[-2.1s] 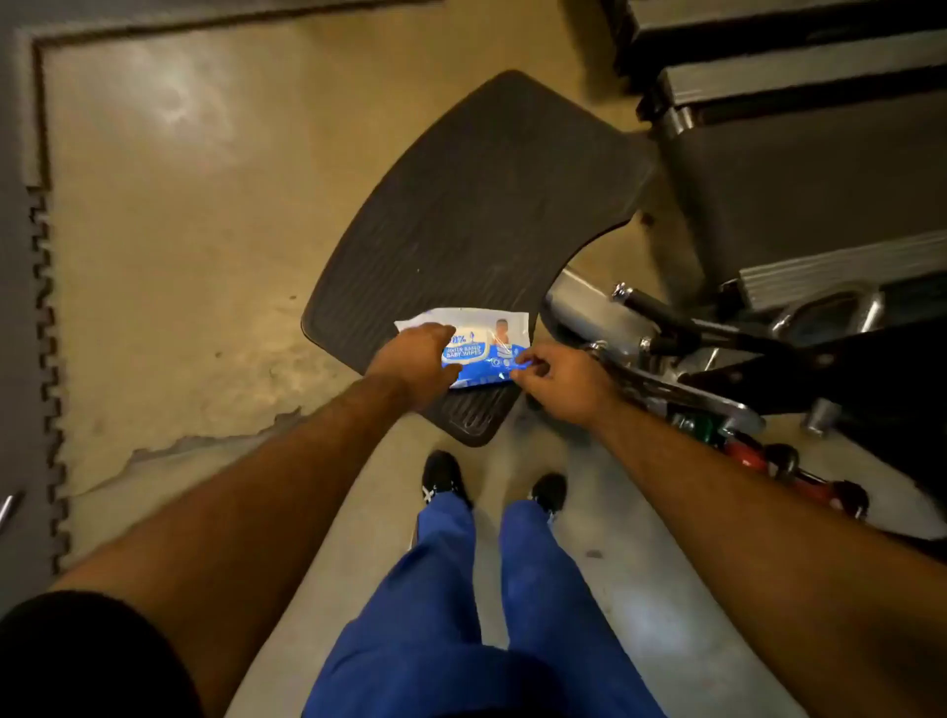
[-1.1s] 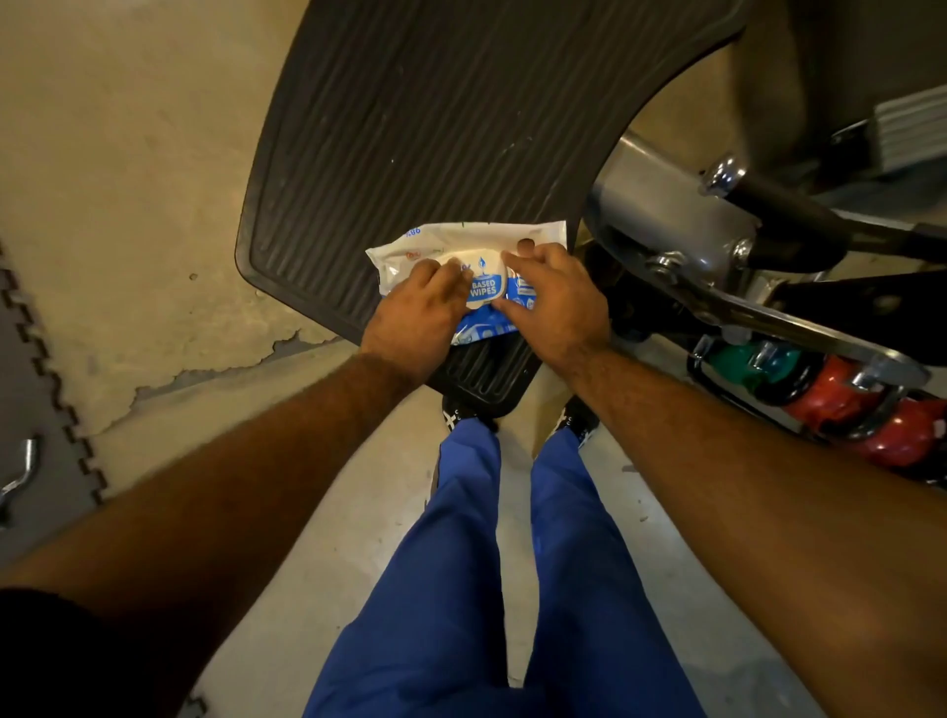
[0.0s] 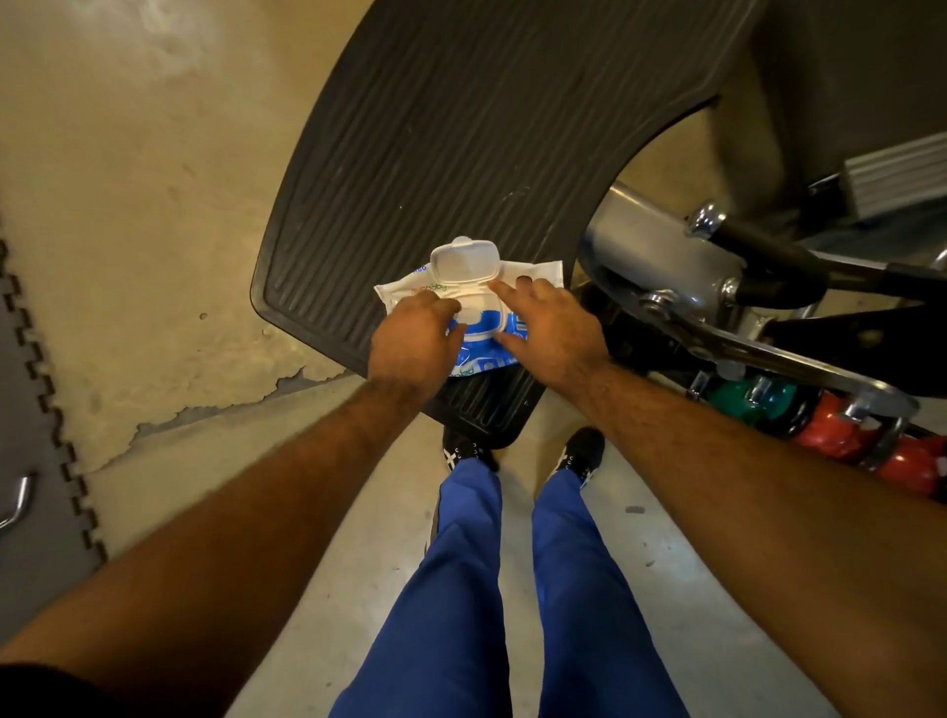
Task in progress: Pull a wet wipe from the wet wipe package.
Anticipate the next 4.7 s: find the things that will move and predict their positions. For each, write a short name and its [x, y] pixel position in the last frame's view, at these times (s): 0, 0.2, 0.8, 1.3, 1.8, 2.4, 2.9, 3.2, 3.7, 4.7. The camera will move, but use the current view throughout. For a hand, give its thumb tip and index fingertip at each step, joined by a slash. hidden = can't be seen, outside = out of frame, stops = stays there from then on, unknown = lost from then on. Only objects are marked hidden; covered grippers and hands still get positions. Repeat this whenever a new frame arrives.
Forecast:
white wet wipe: hidden hidden hidden hidden [473, 308] [467, 310] [454, 320] [476, 313] [650, 525] outside
left hand: [465, 320]/[453, 306] [468, 316]/[457, 310] [474, 316]/[461, 313] [473, 314]/[457, 316] [475, 313]/[459, 310] [456, 320]/[457, 331] [422, 272]/[427, 290] [426, 263]/[426, 251] [660, 456]/[673, 453] outside
right hand: [490, 327]/[501, 272] [492, 326]/[501, 271] [494, 326]/[502, 271] [492, 326]/[501, 272] [494, 325]/[502, 271] [477, 326]/[500, 272] [466, 345]/[485, 282] [509, 344]/[510, 324] [639, 604]/[666, 487] outside

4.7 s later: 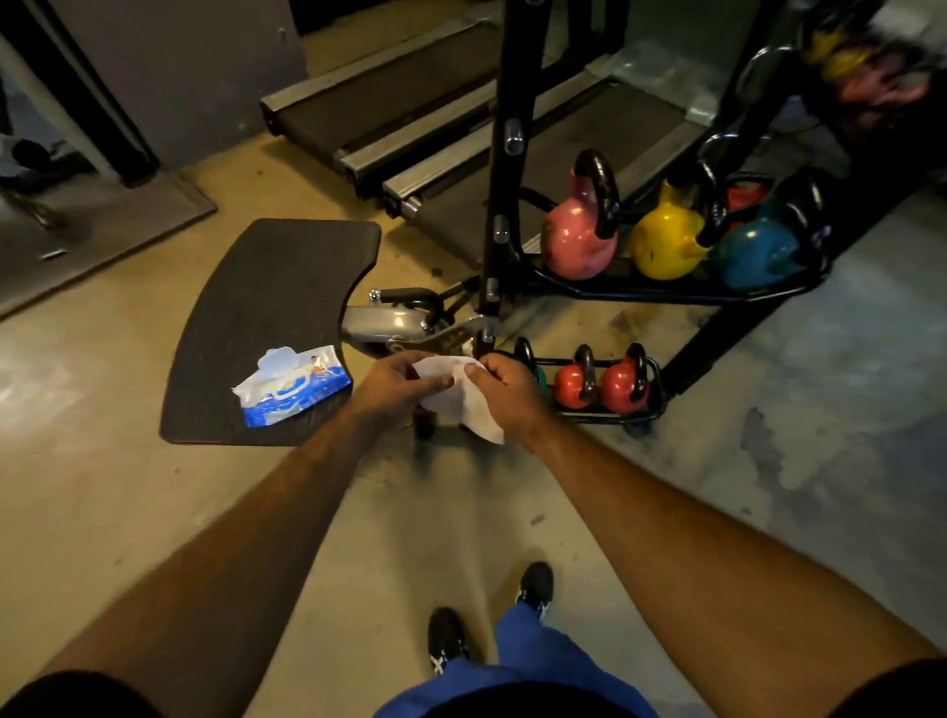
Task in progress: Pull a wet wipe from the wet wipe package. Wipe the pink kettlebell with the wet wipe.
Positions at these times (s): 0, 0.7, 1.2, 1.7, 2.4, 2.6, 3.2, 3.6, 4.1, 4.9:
white wet wipe: [463, 394] [618, 399] [724, 392] [691, 321] [659, 222] [657, 192] [615, 142] [595, 149] [602, 147] [593, 144]
left hand: [454, 371]/[446, 361] [597, 369]/[582, 342] [706, 371]/[725, 359] [693, 322]/[692, 316] [656, 217]/[659, 208] [611, 180]/[619, 172] [593, 196]/[582, 206] [586, 203]/[596, 189] [615, 179]/[601, 190] [584, 190]/[596, 187]
right hand: [469, 365]/[465, 383] [634, 409]/[631, 396] [725, 374]/[712, 380] [689, 329]/[686, 317] [658, 219]/[660, 220] [657, 183]/[665, 188] [622, 146]/[610, 130] [603, 151]/[584, 148] [609, 149]/[590, 143] [603, 139]/[582, 142]

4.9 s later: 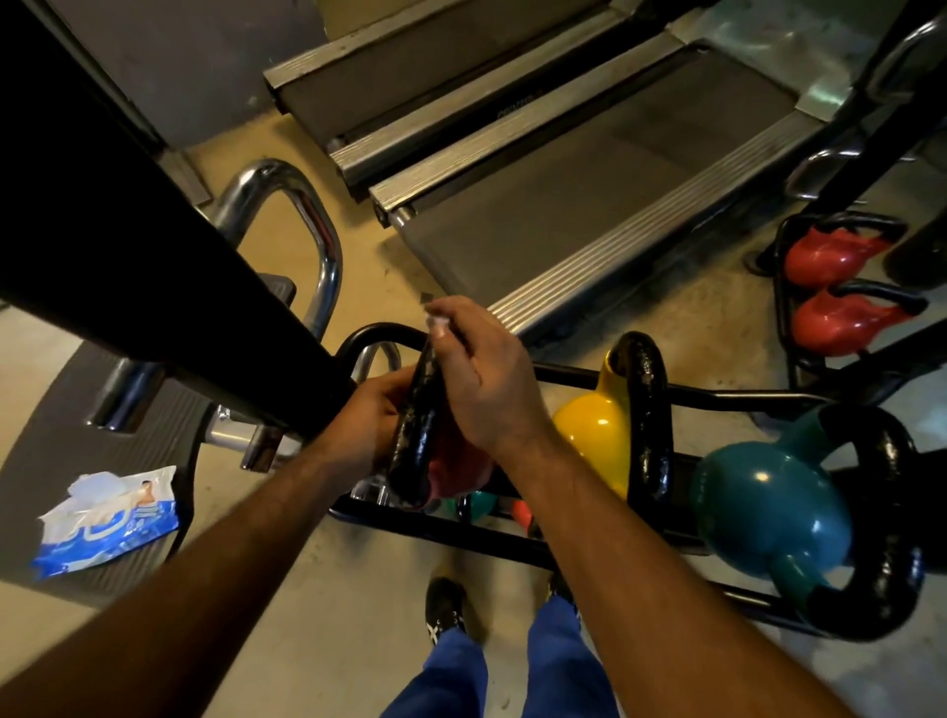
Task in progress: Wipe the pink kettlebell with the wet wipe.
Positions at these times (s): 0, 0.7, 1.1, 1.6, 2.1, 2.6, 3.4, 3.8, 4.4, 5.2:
white wet wipe: [438, 321] [435, 329] [434, 343] hidden hidden hidden [411, 352] [408, 367] [402, 390] [398, 409]
left hand: [438, 382]/[458, 381] [447, 397]/[453, 365] [447, 400]/[455, 366] [446, 403]/[449, 381] [443, 408]/[451, 374] [447, 405]/[456, 374] [445, 403]/[451, 366] [439, 405]/[450, 370] [421, 398]/[434, 419] [414, 383]/[430, 390]
right hand: [444, 324]/[430, 305] [439, 336]/[418, 329] [431, 341]/[419, 346] [407, 397]/[404, 381] [417, 390]/[406, 346] [434, 377]/[426, 339] [421, 393]/[419, 348] [412, 416]/[411, 341] [404, 464]/[385, 391] [422, 468]/[405, 393]

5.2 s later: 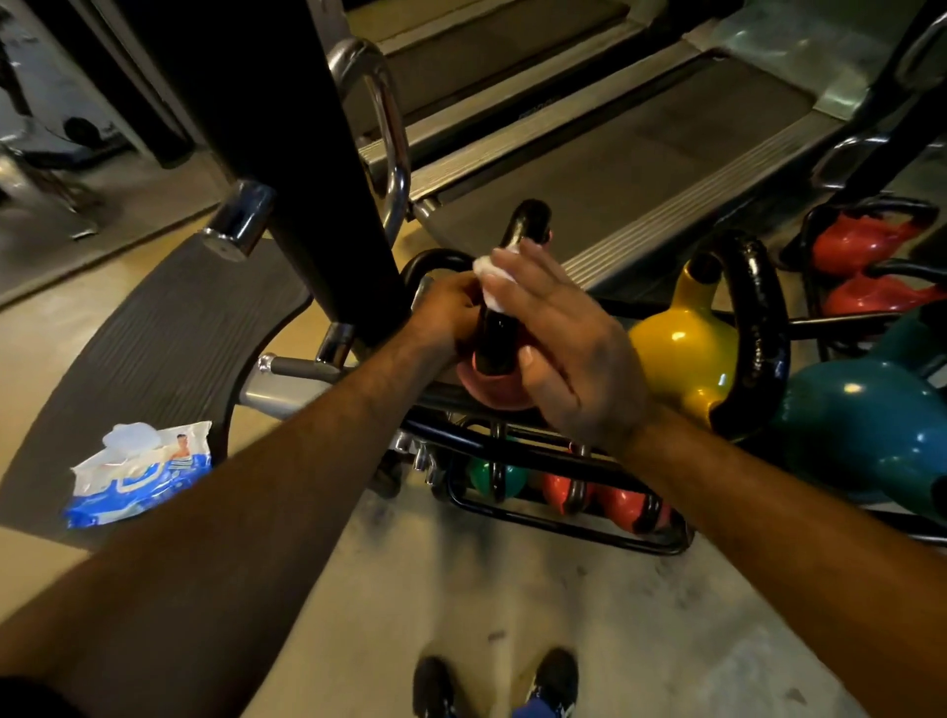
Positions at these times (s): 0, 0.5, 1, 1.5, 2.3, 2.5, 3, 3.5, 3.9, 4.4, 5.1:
white wet wipe: [491, 281] [484, 339] [489, 331] hidden hidden hidden hidden hidden [483, 239] [496, 299] [543, 359]
left hand: [488, 287]/[503, 296] [501, 299]/[503, 329] [503, 319]/[513, 290] [504, 318]/[512, 293] [500, 312]/[510, 284] [503, 310]/[512, 284] [496, 304]/[510, 278] [499, 305]/[511, 279] [496, 302]/[515, 283] [500, 312]/[511, 289] [510, 313]/[516, 294]
right hand: [517, 341]/[495, 271] [497, 397]/[466, 348] [501, 402]/[479, 359] [451, 388]/[475, 314] [454, 318]/[496, 279] [450, 297]/[495, 268] [450, 267]/[490, 261] [458, 295]/[479, 269] [475, 313]/[474, 269] [524, 393]/[474, 321] [556, 363]/[541, 335]

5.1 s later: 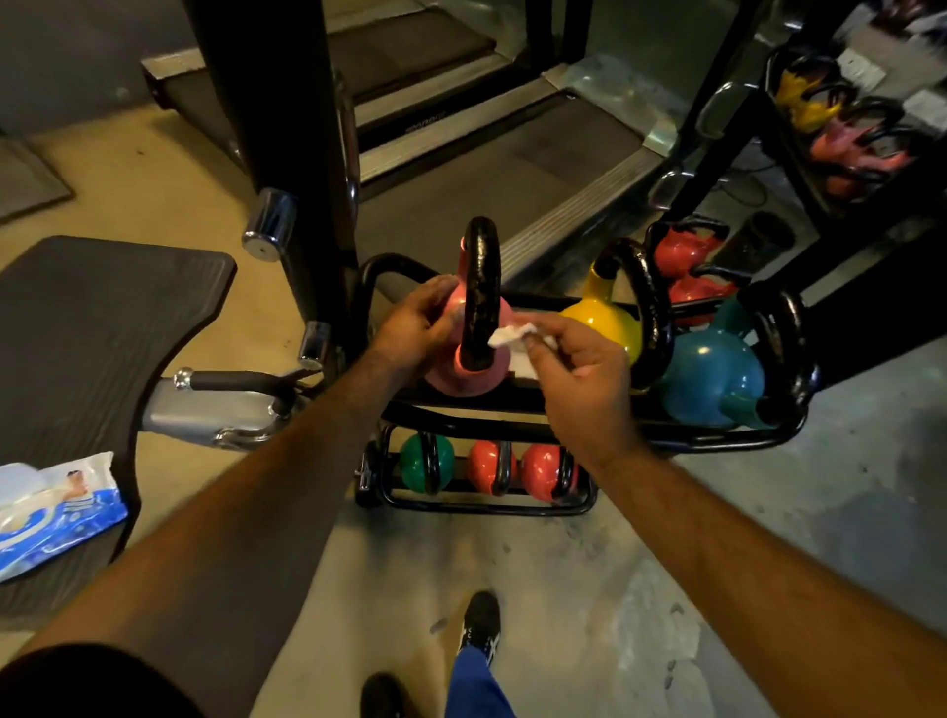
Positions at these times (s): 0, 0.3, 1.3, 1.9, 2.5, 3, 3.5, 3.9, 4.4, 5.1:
white wet wipe: [516, 338] [513, 326] [493, 318] [484, 250] [498, 248] [498, 253] [465, 288] [494, 298] [479, 243] [509, 335]
left hand: [473, 306]/[470, 291] [467, 309]/[470, 296] [474, 310]/[477, 287] [467, 302]/[474, 283] [469, 313]/[466, 272] [469, 316]/[463, 274] [479, 311]/[477, 283] [477, 315]/[470, 276] [470, 317]/[464, 276] [479, 322]/[470, 290]
right hand: [527, 340]/[514, 318] [516, 310]/[493, 301] [521, 198]/[451, 299] [543, 152]/[482, 229] [541, 164]/[507, 225] [533, 158]/[502, 229] [520, 197]/[464, 260] [513, 244]/[478, 254] [539, 137]/[498, 209] [502, 326]/[477, 320]

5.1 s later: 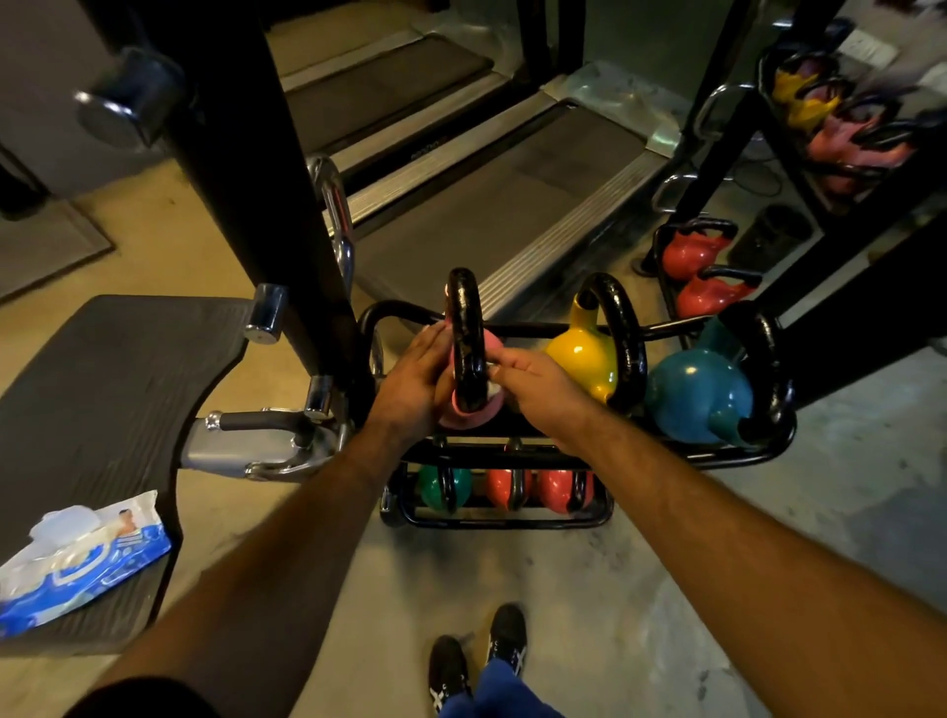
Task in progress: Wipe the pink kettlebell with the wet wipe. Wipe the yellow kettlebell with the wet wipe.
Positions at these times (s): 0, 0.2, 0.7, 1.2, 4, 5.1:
white wet wipe: [493, 376] [504, 364] [551, 402] [672, 401] [629, 277] hidden
left hand: [467, 364]/[460, 332] [466, 360]/[457, 324] [453, 407]/[449, 407] [586, 412]/[575, 425] [650, 307]/[611, 315] [608, 340]/[599, 323]
right hand: [486, 369]/[463, 364] [518, 361]/[501, 336] [557, 380]/[539, 373] [677, 396]/[662, 372] [643, 262]/[596, 269] [589, 291]/[589, 313]

